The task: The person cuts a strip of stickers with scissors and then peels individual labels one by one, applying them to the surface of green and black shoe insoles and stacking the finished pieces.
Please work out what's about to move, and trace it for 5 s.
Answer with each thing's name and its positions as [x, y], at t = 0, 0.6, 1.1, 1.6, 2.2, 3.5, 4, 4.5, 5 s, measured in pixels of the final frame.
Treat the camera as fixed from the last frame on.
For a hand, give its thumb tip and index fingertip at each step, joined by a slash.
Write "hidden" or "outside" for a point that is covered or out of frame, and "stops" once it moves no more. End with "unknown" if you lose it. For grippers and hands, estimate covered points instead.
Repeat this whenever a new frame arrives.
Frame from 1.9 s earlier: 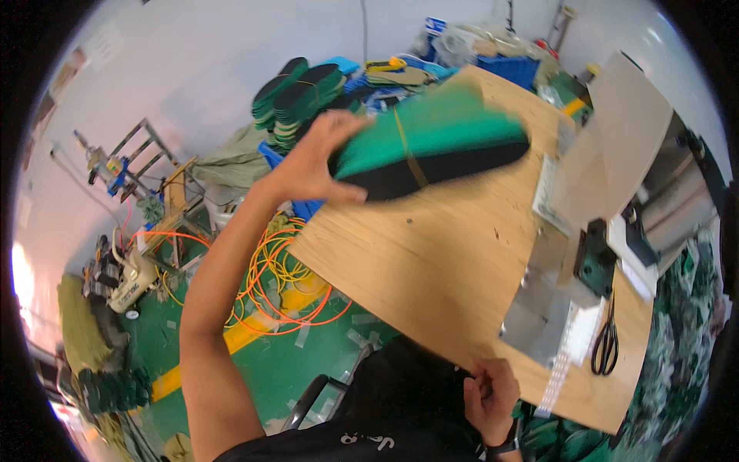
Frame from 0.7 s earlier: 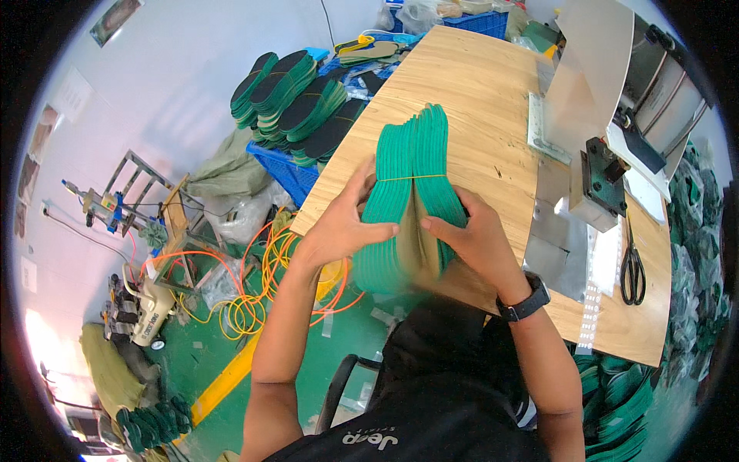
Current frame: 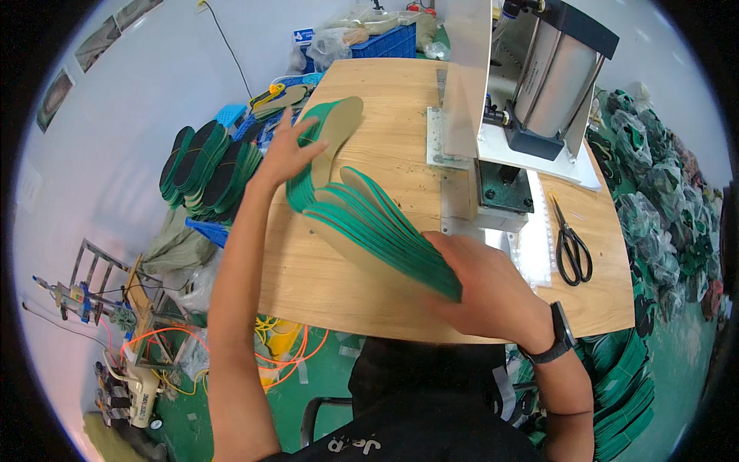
stack of black-topped green insoles: [381, 237] [394, 282] [402, 295] [415, 308] [418, 298] [425, 299] [422, 298] [425, 263] [429, 234]
left hand: [327, 147]/[322, 116] [360, 319]/[380, 281] [350, 305]/[358, 249] [376, 318]/[362, 257] [361, 322]/[348, 275] [359, 326]/[364, 254] [351, 320]/[360, 248] [355, 284]/[356, 210] [364, 253]/[368, 180]
right hand: [436, 297]/[433, 242] [427, 323]/[408, 276] [443, 330]/[435, 274] [455, 327]/[464, 273] [469, 330]/[481, 272] [489, 337]/[505, 282] [491, 335]/[507, 281] [493, 290]/[506, 244] [493, 263]/[512, 234]

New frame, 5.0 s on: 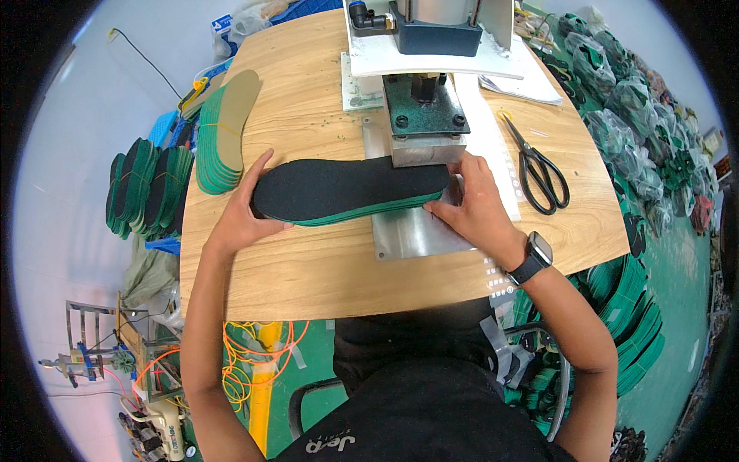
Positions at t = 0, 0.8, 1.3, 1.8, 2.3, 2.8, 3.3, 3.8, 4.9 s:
black scissors: [537, 169] [537, 169] [537, 169] [570, 200] [505, 324] [490, 321] [564, 314] [560, 188] [558, 179]
clear strip of printed labels: [497, 277] [495, 270] [472, 285] [446, 254] [439, 247] [446, 274] [457, 258] hidden [433, 242]
left hand: [288, 231]/[271, 152] [416, 254]/[415, 249] [461, 252]/[456, 260] [432, 250]/[436, 246] [416, 253]/[420, 252] [440, 271]/[438, 266] [453, 266]/[450, 262] [469, 310]/[464, 299] [376, 211]/[367, 155]
right hand: [436, 205]/[451, 167] [488, 224]/[490, 216] [510, 256]/[523, 235] [571, 220]/[574, 185] [511, 376]/[482, 303] [508, 374]/[466, 304] [561, 331]/[538, 297] [560, 197]/[572, 174] [434, 212]/[428, 228]

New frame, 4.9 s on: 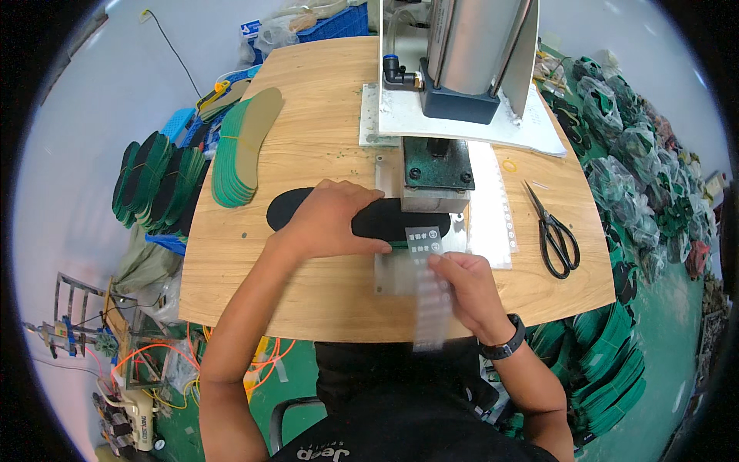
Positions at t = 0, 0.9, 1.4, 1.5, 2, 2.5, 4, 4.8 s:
clear strip of printed labels: [430, 283] [431, 269] [435, 269] [445, 264] [436, 262] [433, 271] [430, 264] [436, 263]
left hand: [381, 247]/[379, 194] [385, 249]/[381, 197] [376, 239]/[372, 214] [368, 230]/[367, 215] [348, 216]/[352, 211] [366, 228]/[366, 209] [385, 243]/[377, 206] [337, 204]/[342, 204]
right hand: [434, 255]/[427, 269] [435, 234]/[432, 251] [448, 248]/[441, 262] [453, 273]/[445, 284] [443, 244]/[438, 259] [443, 243]/[435, 255] [441, 240]/[436, 263] [449, 252]/[440, 267]

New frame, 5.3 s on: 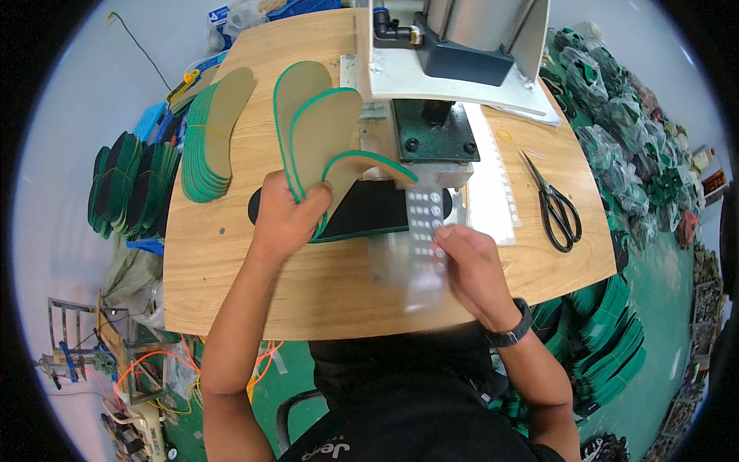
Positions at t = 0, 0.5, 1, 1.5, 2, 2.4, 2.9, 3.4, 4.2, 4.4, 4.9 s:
stack of black-topped green insoles: [346, 199] [349, 198] [353, 197] [363, 199] [360, 195] [362, 200] [340, 197] [342, 201] [356, 196] stops
left hand: [322, 187]/[320, 199] [326, 187]/[322, 200] [343, 201]/[339, 197] [373, 230]/[362, 176] [371, 226]/[355, 180] [371, 227]/[363, 166] [323, 190]/[326, 185] [328, 197]/[331, 185] [371, 229]/[360, 183] [369, 231]/[356, 177] [367, 225]/[357, 177]

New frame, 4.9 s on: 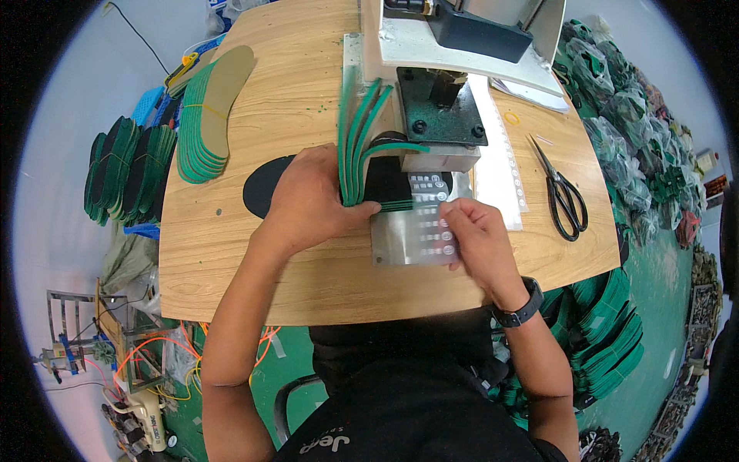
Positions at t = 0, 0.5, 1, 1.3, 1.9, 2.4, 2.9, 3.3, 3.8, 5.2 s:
stack of black-topped green insoles: [358, 176] [336, 169] [346, 172] [368, 171] [333, 165] [333, 164] [355, 167] [367, 175] [328, 169] [359, 167]
clear strip of printed labels: [433, 219] [430, 215] [431, 219] [427, 219] [441, 203] [429, 202] [430, 209] [436, 201] [426, 193] [461, 192]
left hand: [369, 204]/[359, 153] [317, 166]/[318, 161] [338, 178]/[340, 151] [366, 211]/[360, 141] [326, 170]/[329, 145] [328, 173]/[323, 165] [356, 195]/[344, 134] [362, 208]/[358, 140] [318, 172]/[315, 160] [359, 208]/[347, 164]
right hand: [449, 206]/[442, 224] [440, 200]/[441, 227] [439, 195]/[442, 225] [439, 199]/[442, 226] [450, 197]/[449, 220] [437, 197]/[441, 222] [444, 199]/[441, 227] [453, 207]/[451, 228] [438, 205]/[437, 227] [474, 202]/[465, 221]

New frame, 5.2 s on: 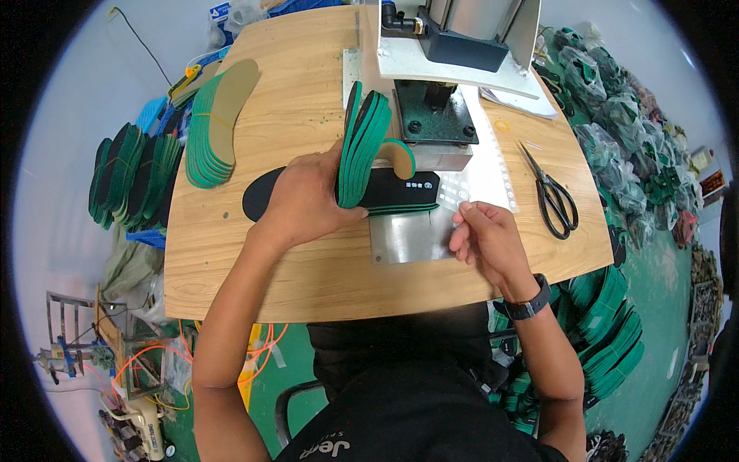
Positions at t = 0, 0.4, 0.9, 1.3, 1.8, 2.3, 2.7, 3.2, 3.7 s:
stack of black-topped green insoles: [358, 173] [338, 176] [326, 171] [339, 168] [357, 173] [330, 163] [326, 166] stops
clear strip of printed labels: [453, 194] [425, 195] [418, 194] [416, 202] [438, 193] [417, 196] [414, 195] [422, 202] [416, 190]
left hand: [359, 211]/[347, 171] [330, 184]/[326, 156] [314, 175]/[311, 159] [339, 193]/[325, 150] [351, 213]/[345, 137] [321, 180]/[318, 150] [317, 179]/[310, 153] [327, 178]/[316, 150] [315, 177]/[309, 154]
right hand: [465, 204]/[458, 222] [436, 203]/[439, 224] [429, 204]/[436, 227] [430, 207]/[433, 229] [452, 200]/[446, 216] [431, 203]/[432, 222] [430, 203]/[434, 224] [428, 199]/[433, 224] [463, 218]/[458, 224]

